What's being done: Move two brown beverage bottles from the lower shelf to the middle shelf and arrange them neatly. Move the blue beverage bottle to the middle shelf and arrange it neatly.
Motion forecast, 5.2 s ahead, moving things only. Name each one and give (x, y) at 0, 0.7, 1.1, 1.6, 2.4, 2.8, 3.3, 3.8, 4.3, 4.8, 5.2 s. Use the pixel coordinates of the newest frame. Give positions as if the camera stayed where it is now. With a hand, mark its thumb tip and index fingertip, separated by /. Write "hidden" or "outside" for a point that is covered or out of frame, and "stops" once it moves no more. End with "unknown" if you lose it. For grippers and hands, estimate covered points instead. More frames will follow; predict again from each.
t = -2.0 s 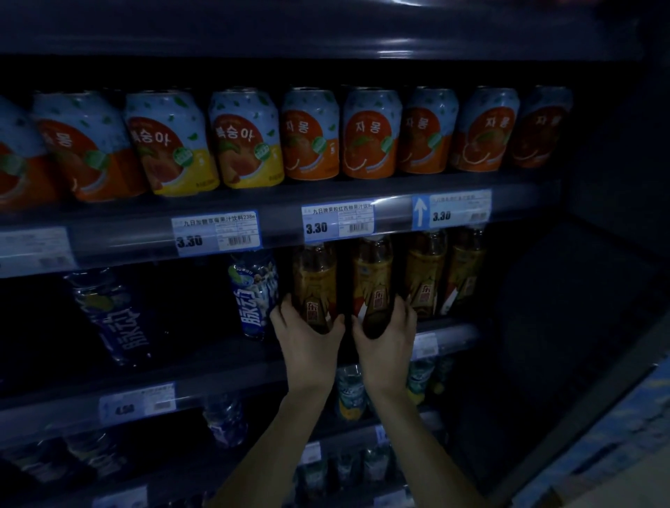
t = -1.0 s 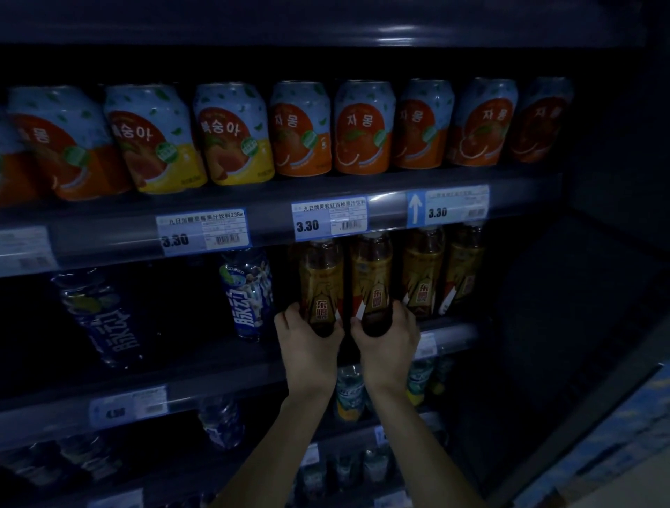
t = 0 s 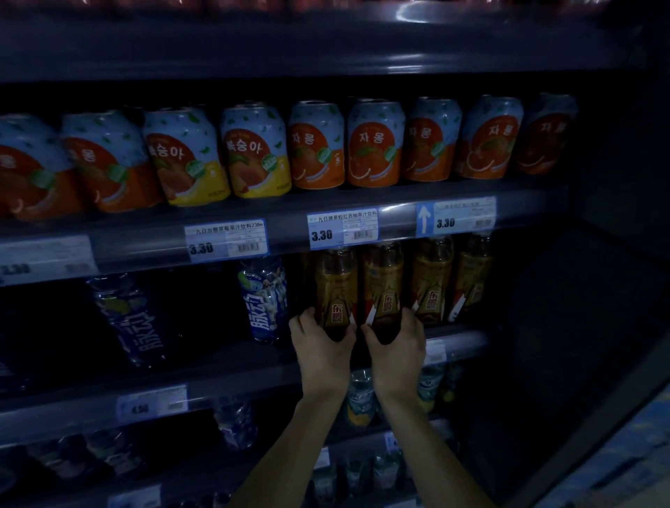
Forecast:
blue bottle with yellow fruit label: hidden outside outside outside outside (34, 336) (55, 334) (44, 337) stops
blue bottle with yellow fruit label: (132, 319) (132, 319) (132, 319) (132, 319) (137, 316) (132, 318) (107, 323) stops
left hand: (353, 321)/(314, 304) (256, 338)/(230, 323) (140, 357)/(110, 343) (4, 374)/outside (12, 358)/outside (47, 359)/(18, 341) (67, 356)/(39, 338) (74, 371)/(28, 347) (151, 384)/(118, 358) (215, 381)/(195, 359) (211, 379)/(196, 363)
right hand: (362, 323)/(400, 306) (316, 341)/(342, 322) (222, 358)/(252, 336) (122, 354)/(168, 325) (122, 340)/(168, 319) (119, 343)/(161, 323) (93, 349)/(143, 327) (112, 354)/(154, 332) (233, 328)/(259, 311) (242, 314)/(284, 292) (246, 316)/(290, 289)

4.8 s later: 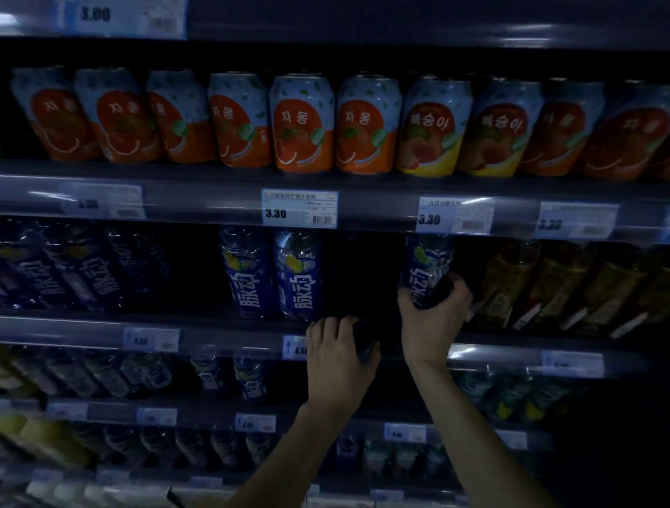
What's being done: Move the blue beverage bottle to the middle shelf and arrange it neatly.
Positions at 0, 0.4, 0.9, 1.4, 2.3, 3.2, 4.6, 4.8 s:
blue bottle with lime label: (427, 270) (427, 270) (424, 272) (415, 279) (307, 365) (278, 415) (300, 365) (301, 365)
left hand: (375, 341)/(353, 318) (370, 339)/(352, 322) (367, 339)/(351, 321) (352, 338)/(332, 314) (259, 384)/(238, 357) (213, 422)/(197, 395) (248, 425)/(240, 404) (248, 423)/(240, 403)
right hand: (402, 286)/(445, 272) (400, 288)/(447, 270) (401, 290)/(440, 275) (394, 304)/(430, 283) (299, 401)/(329, 361) (256, 447)/(291, 420) (284, 385)/(311, 369) (282, 386)/(312, 370)

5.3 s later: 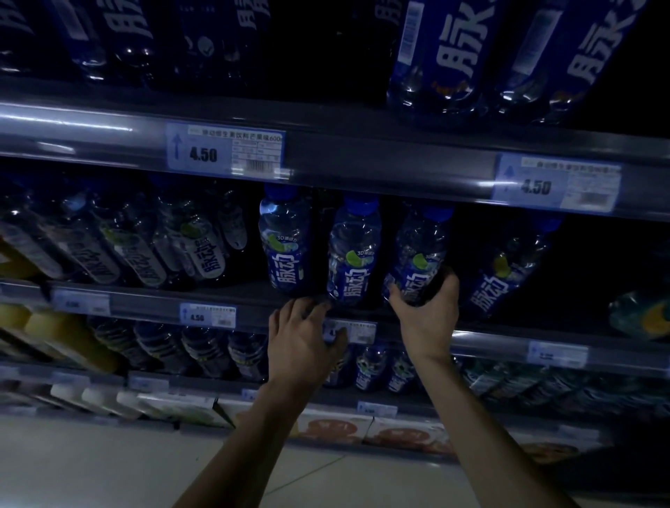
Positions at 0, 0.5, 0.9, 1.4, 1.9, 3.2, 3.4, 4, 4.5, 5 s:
blue bottle with lime label: (285, 239) (285, 239) (284, 239) (297, 245) (302, 245) (302, 247) (303, 250) (309, 252) stops
blue bottle with yellow fruit label: (511, 267) (511, 267) (511, 267) (511, 267) (511, 267) (511, 267) (511, 267) (511, 267) (510, 265) (525, 278)
left hand: (342, 327)/(326, 300) (295, 277)/(256, 255) (302, 269)/(272, 247) (314, 278)/(283, 253) (319, 279)/(288, 252) (318, 284)/(297, 261) (325, 298)/(282, 264) (448, 351)/(433, 308) (461, 347)/(438, 306) (473, 333)/(448, 293)
right hand: (392, 284)/(429, 266) (378, 286)/(403, 274) (338, 279)/(379, 266) (339, 279)/(368, 279) (345, 282)/(376, 271) (387, 290)/(413, 266) (388, 288)/(419, 261) (482, 301)/(520, 285) (466, 283)/(510, 273) (479, 305)/(525, 281)

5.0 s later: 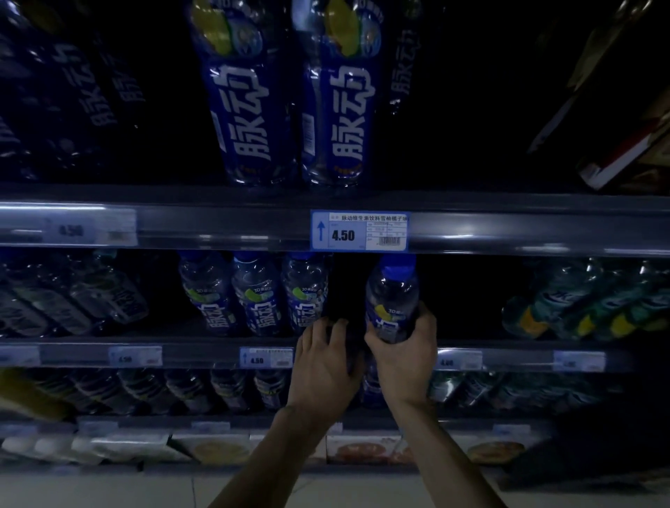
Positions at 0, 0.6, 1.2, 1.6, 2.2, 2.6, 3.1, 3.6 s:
blue bottle with yellow fruit label: (393, 300) (422, 315) (481, 84) (458, 65) (449, 61) (437, 69) stops
left hand: (361, 350)/(343, 316) (331, 332)/(321, 292) (340, 249)/(317, 181) (338, 236)/(317, 183) (335, 237)/(316, 186) (326, 246)/(312, 193) (327, 235)/(314, 178) (326, 238)/(315, 176)
right hand: (367, 325)/(405, 299) (374, 361)/(434, 323) (405, 175)/(481, 139) (403, 120)/(471, 95) (402, 102)/(464, 76) (391, 118)/(452, 91) stops

